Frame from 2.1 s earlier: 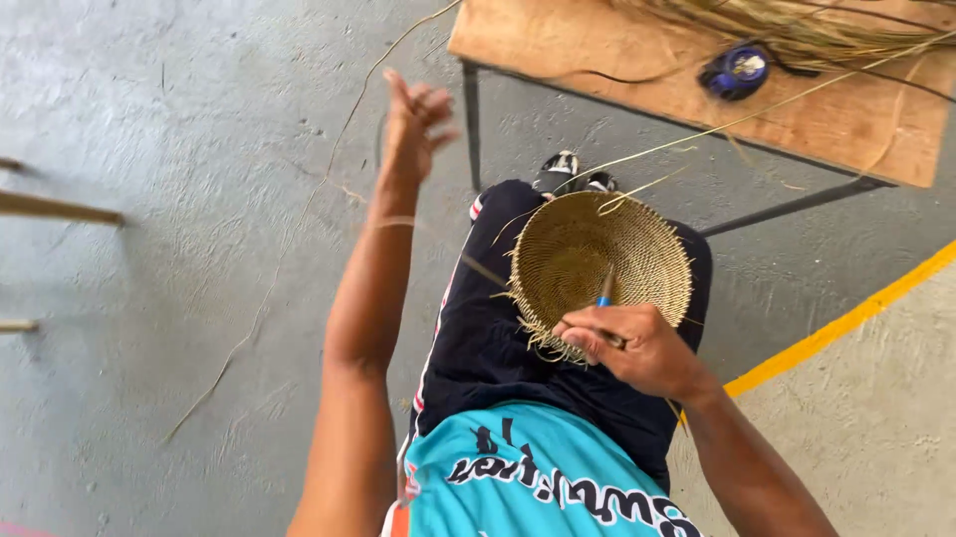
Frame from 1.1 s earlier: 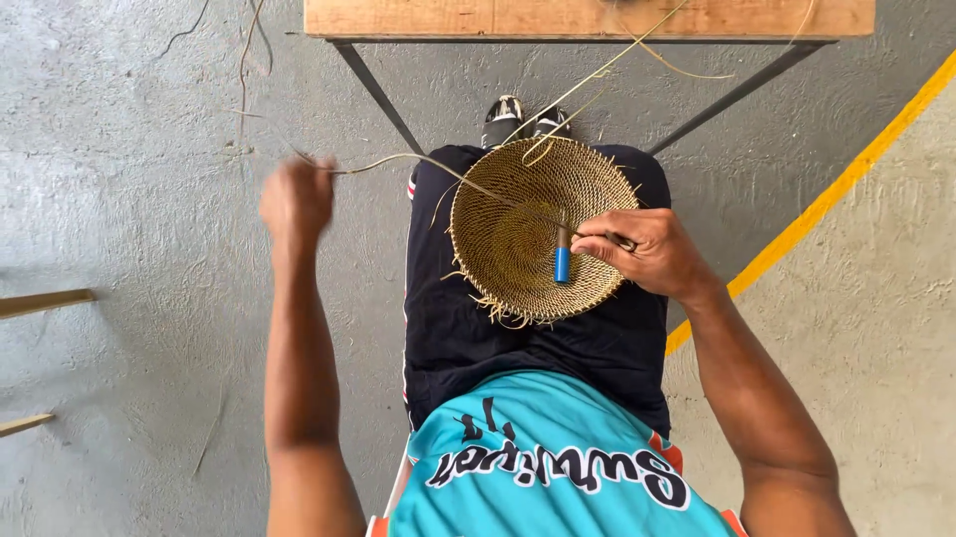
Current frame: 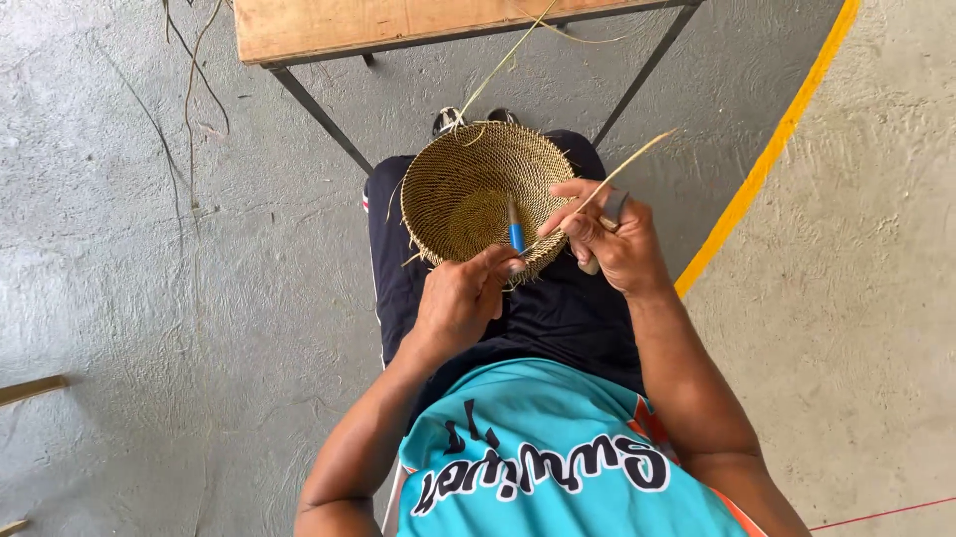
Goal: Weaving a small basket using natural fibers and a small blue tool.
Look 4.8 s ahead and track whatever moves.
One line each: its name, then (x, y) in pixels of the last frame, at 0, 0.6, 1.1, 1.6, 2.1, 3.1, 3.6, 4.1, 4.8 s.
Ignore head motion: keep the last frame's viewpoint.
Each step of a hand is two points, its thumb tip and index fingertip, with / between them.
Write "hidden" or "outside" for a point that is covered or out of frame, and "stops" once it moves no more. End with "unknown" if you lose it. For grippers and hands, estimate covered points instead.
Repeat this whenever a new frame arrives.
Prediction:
wooden-handled knife: (605, 228) (623, 213) (630, 237) (635, 238) (642, 213) (614, 212) (605, 189) (570, 203) (565, 217)
long thin fiber strand: (575, 212) (551, 231) (394, 331) (348, 361) (350, 336) (352, 326) (342, 335) (353, 325) (342, 342)
left hand: (514, 262)/(513, 248) (503, 264)/(506, 289) (528, 274)/(525, 245) (510, 282)/(525, 259) (534, 239)/(534, 217) (538, 250)/(546, 236) (516, 219)/(523, 209) (510, 218)/(508, 208) (515, 253)/(517, 240)
right hand: (569, 221)/(558, 195) (580, 208)/(572, 193) (581, 229)/(574, 222) (595, 216)/(591, 201) (615, 205)/(612, 179) (582, 215)/(589, 199) (603, 191)/(589, 173) (559, 206)/(544, 181) (553, 225)/(562, 196)

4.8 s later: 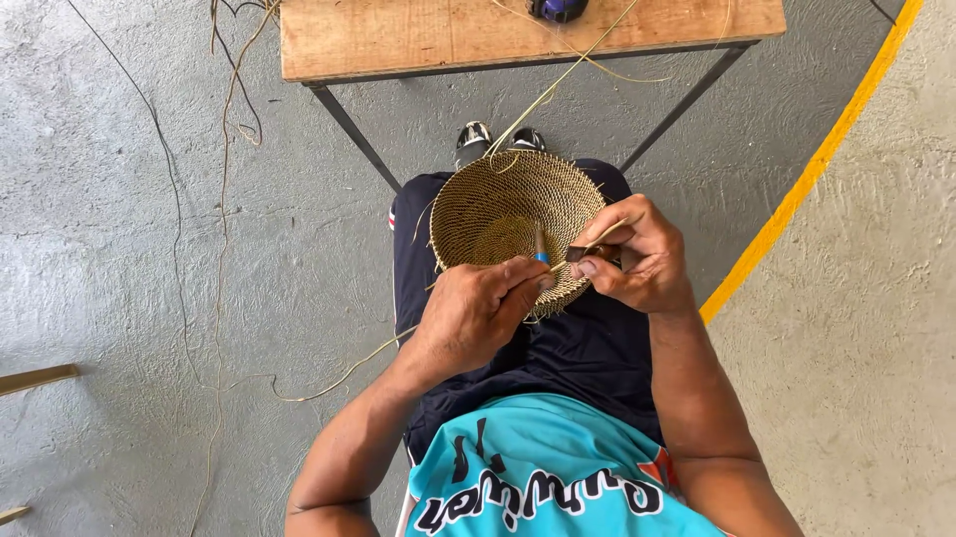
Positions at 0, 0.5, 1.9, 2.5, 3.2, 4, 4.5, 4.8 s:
wooden-handled knife: (596, 254) (596, 257) (655, 199) (570, 269) (578, 269) hidden hidden hidden
long thin fiber strand: (366, 359) (352, 362) (320, 373) (325, 371) (329, 370) (341, 341) (434, 202) (310, 251)
left hand: (545, 286)/(547, 273) (539, 292)/(544, 279) (492, 293)/(497, 285) (515, 293)/(519, 285) (511, 298)/(515, 288) (458, 276)/(470, 255) (413, 210)/(424, 198) (431, 176)/(433, 176)
right hand: (583, 261)/(594, 233) (586, 261)/(597, 234) (641, 210)/(651, 188) (555, 276)/(556, 255) (562, 271)/(566, 254) unknown

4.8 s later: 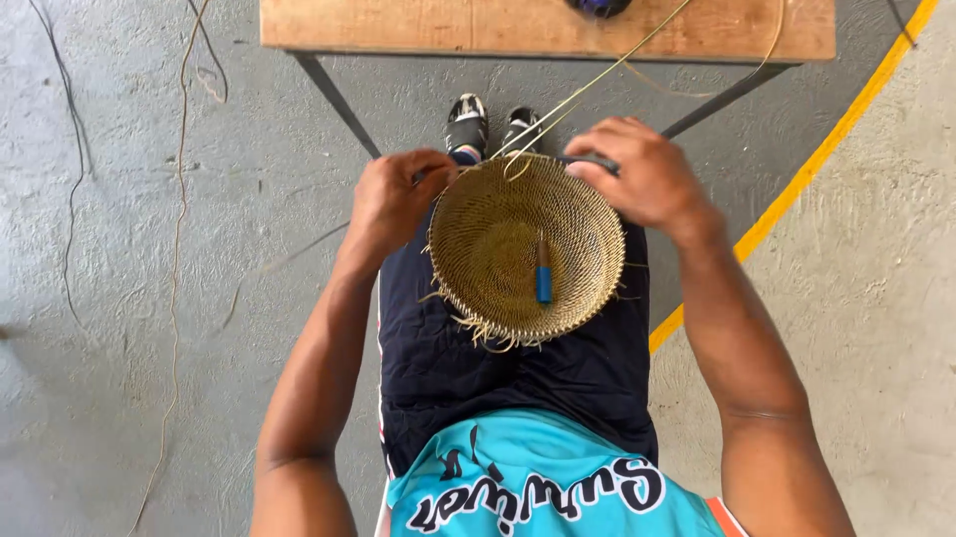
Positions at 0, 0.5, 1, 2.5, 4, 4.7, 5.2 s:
small woven basket: (526, 248) (542, 249) (543, 267) (552, 313) stops
long thin fiber strand: (306, 248) (288, 249) (294, 279) (360, 314) (317, 309) (302, 285) (306, 313)
left hand: (447, 173)/(448, 171) (479, 175)/(480, 166) (476, 183)/(473, 176) (535, 241)/(535, 227) (518, 249)/(529, 230) (533, 244)/(538, 226) (543, 254)/(548, 229)
right hand: (582, 150)/(581, 143) (690, 52)/(688, 54) unknown

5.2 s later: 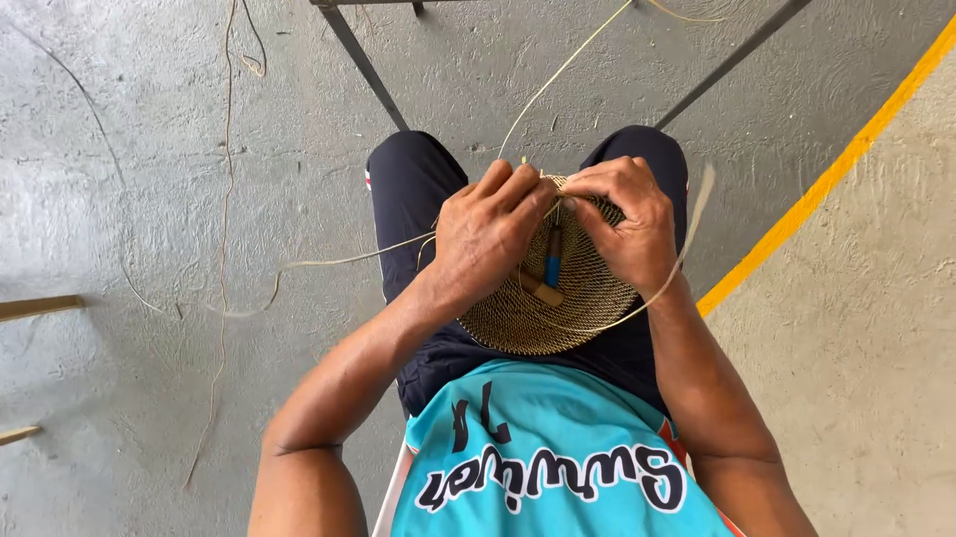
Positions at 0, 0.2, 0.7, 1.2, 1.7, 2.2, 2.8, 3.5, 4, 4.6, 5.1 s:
small woven basket: (544, 267) (544, 267) (540, 263) (539, 259) (542, 244) (543, 242) (546, 240) (540, 267) (540, 266) (545, 253) (546, 231)
long thin fiber strand: (314, 264) (309, 270) (322, 260) (314, 261) (315, 212) (356, 221) (303, 219) (321, 266) (330, 263) (326, 246) (322, 245)
pale flat weaving strip: (645, 306) (645, 306) (645, 306) (645, 306) (599, 245) (629, 166) (762, 169) (630, 260) (645, 238) (633, 177) (637, 120)
left hand: (543, 211)/(546, 183) (546, 218)/(553, 189) (549, 211)/(558, 177) (553, 211)/(558, 184) (552, 162)/(562, 141) (552, 156)/(555, 139) (553, 150)/(567, 130) (541, 202)/(547, 175) (541, 206)/(547, 177) (542, 170)/(542, 153) (514, 144)/(520, 125)
right hand: (559, 202)/(567, 185) (561, 200)/(567, 186) (568, 194)/(573, 183) (577, 178)/(584, 171) (575, 155)/(580, 145) (559, 165)/(575, 138) outside (575, 161)/(570, 160) (578, 161)/(575, 162) (561, 148)/(561, 146) (554, 234)/(566, 212)

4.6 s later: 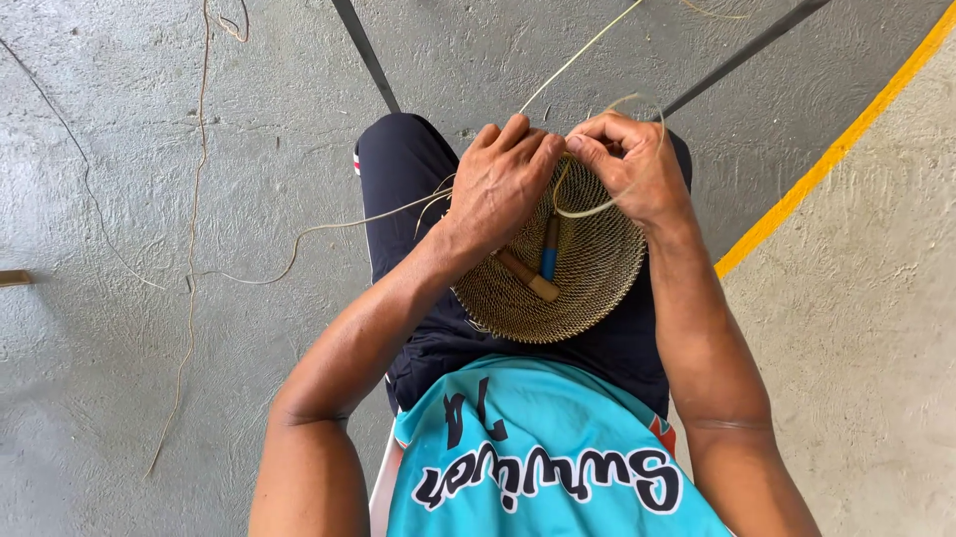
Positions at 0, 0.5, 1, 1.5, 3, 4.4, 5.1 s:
small woven basket: (547, 246) (546, 224) (550, 221) (551, 222) (559, 228) stops
blue-handled awl: (550, 249) (547, 232) (525, 213) (527, 203) (529, 208) (524, 216) (517, 225)
long thin fiber strand: (321, 227) (314, 226) (319, 247) (322, 251) (324, 264) (324, 280) (326, 278)
pale flat weaving strip: (642, 176) (652, 120) stops
left hand: (549, 162)/(552, 145) (520, 134)/(528, 114) (518, 140)/(523, 117) (522, 140)/(517, 124) (522, 154)/(508, 140) (509, 159)/(497, 153) (506, 160)/(507, 137)
right hand: (570, 142)/(569, 140) (554, 228)/(567, 206) (521, 199)/(528, 174) (529, 180)/(523, 166) (539, 186)/(525, 172) (533, 191)/(513, 179) (520, 202)/(505, 185)

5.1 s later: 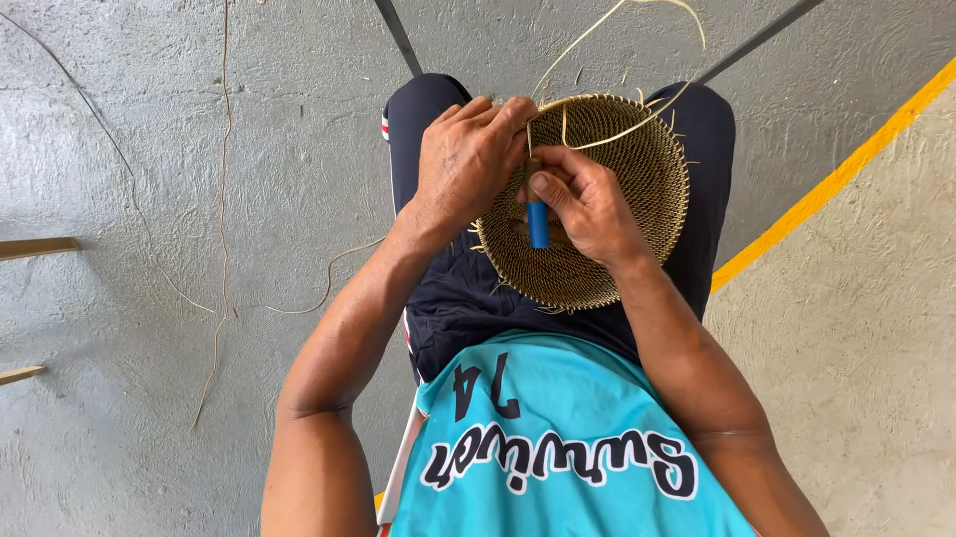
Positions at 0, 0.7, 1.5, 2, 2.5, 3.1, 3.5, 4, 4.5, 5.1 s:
small woven basket: (583, 201) (569, 217) (572, 229) (559, 230) (563, 232) (565, 230) (557, 231) (558, 229) (552, 236) (561, 241)
blue-handled awl: (535, 201) (559, 236) stops
long thin fiber strand: (338, 257) (317, 225) (329, 231) (331, 244) (329, 244) (319, 242) (303, 218) (261, 205) (280, 214) (284, 205)
pale flat weaving strip: (687, 85) (705, 162) (733, 229) (644, 223) (661, 205) (639, 167) (658, 93) (660, 92) (654, 98) (629, 74)
left hand: (525, 130)/(526, 105) (539, 127)/(549, 108) (559, 133)/(565, 117) (548, 162)/(555, 134) (552, 161)/(559, 135) (540, 164)/(558, 128) (529, 145)/(539, 119) (534, 153)/(547, 133) (548, 147)/(544, 136) (541, 146)/(537, 139)
right hand: (538, 176)/(524, 158) (604, 169)/(619, 147) outside (603, 90)/(611, 83) (597, 101)/(601, 97) (583, 137)/(589, 120) (576, 145)/(571, 131) (575, 137)/(572, 126) (581, 158)/(589, 144) (553, 160)/(557, 150)

